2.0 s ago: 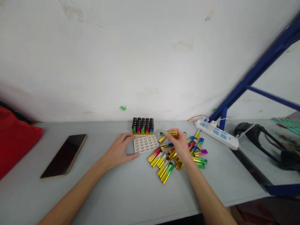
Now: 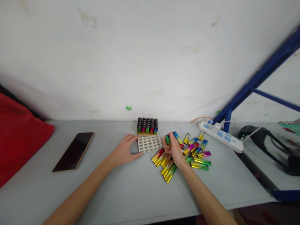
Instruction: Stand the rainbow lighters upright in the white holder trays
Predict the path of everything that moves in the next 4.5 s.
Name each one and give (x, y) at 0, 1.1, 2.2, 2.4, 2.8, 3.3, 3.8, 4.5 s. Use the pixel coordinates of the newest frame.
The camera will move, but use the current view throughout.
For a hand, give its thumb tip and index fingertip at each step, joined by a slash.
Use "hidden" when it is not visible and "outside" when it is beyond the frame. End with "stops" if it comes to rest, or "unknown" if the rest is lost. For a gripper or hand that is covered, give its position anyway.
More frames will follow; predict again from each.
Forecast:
green and gold lighter: (167, 140) (139, 135) stops
blue and gold lighter: (178, 137) (178, 137) (169, 130) (165, 134) (158, 142) (157, 144) (149, 139) (144, 138)
right hand: (167, 131)/(165, 145) (137, 137)/(139, 137) (164, 128)/(165, 130) unknown

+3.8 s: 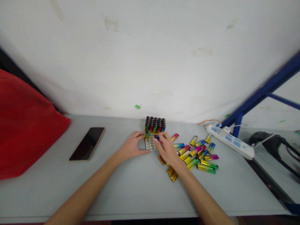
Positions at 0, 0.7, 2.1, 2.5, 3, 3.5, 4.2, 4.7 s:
blue and gold lighter: (157, 137) (150, 136) stops
red and gold lighter: (174, 138) (174, 138) (172, 135) (174, 132) (167, 141) (159, 140) (149, 139) (148, 139)
right hand: (155, 138)/(156, 143) (146, 139)/(149, 140) (171, 134)/(173, 130) (172, 127)/(171, 131) (165, 131)/(166, 145) (158, 134)/(155, 141) (147, 140)/(148, 142) (173, 143)/(173, 143)

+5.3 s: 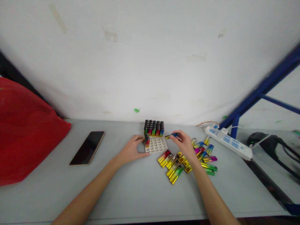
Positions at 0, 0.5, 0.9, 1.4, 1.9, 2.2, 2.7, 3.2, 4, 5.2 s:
blue and gold lighter: (172, 136) (165, 140) (168, 144) (166, 146) (158, 143) (154, 147) (152, 145) (149, 145) stops
silver and gold lighter: (172, 162) (172, 162) (172, 162) (172, 162) (172, 162) (172, 162) (172, 162) (172, 162) (172, 162) (159, 141)
right hand: (169, 134)/(172, 135) (162, 136)/(161, 141) (161, 138)/(165, 149) (159, 141)/(161, 150) (155, 142)/(156, 148) (150, 145)/(154, 151) (149, 144)/(150, 149) (146, 147)/(150, 149) (173, 157)/(173, 156) (157, 135)/(156, 139)

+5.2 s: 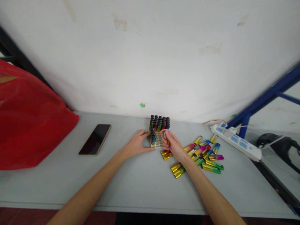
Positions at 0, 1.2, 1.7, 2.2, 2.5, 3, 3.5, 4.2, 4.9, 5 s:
silver and gold lighter: (165, 136) (166, 139) (159, 141) (155, 143) (155, 142) (153, 143) stops
red and gold lighter: (165, 152) (165, 152) (165, 152) (165, 152) (165, 152) (165, 152) (170, 150) (181, 137) (176, 136) (176, 136)
right hand: (164, 130)/(161, 135) (164, 129)/(163, 141) (156, 138)/(158, 138) (152, 143)/(154, 144) (150, 144)/(153, 144) (173, 147)/(174, 147) (171, 149)/(168, 148) (179, 132)/(176, 132) (168, 133)/(172, 143) (168, 134)/(172, 143)

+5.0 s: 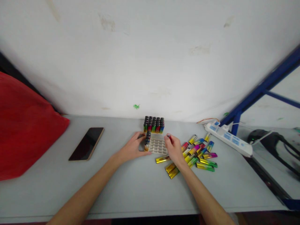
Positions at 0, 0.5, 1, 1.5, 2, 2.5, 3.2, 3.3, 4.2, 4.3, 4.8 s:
red and gold lighter: (169, 137) (162, 137) (155, 136) stops
silver and gold lighter: (163, 159) (163, 159) (163, 159) (163, 159) (164, 159) (166, 145) (163, 134) (163, 135) (164, 141) (164, 140) (156, 140)
right hand: (162, 135)/(167, 144) (157, 136)/(159, 140) (153, 137)/(154, 139) (157, 140)/(156, 138) (169, 158)/(168, 157) (167, 136)/(166, 135) (159, 132)/(159, 140) (157, 133)/(161, 143) (157, 140)/(162, 146) (156, 138)/(160, 145) (156, 136)/(159, 142)

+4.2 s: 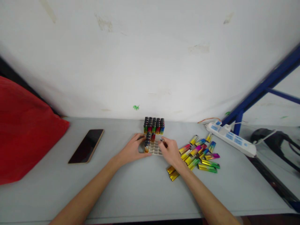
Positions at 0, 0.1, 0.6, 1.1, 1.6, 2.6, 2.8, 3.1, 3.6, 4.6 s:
silver and gold lighter: (164, 142) (164, 142) (156, 141) (153, 139) stops
silver and gold lighter: (172, 169) (172, 169) (172, 169) (172, 169) (172, 169) (167, 138) (165, 140) (167, 143) (167, 143) (153, 142)
right hand: (157, 141)/(162, 148) (156, 139)/(161, 146) (156, 137)/(159, 143) (152, 141)/(155, 142) (178, 162)/(173, 160) (162, 131)/(162, 137) (159, 137)/(166, 147) (160, 140)/(166, 149) (160, 141)/(166, 148) (150, 143)/(152, 145)

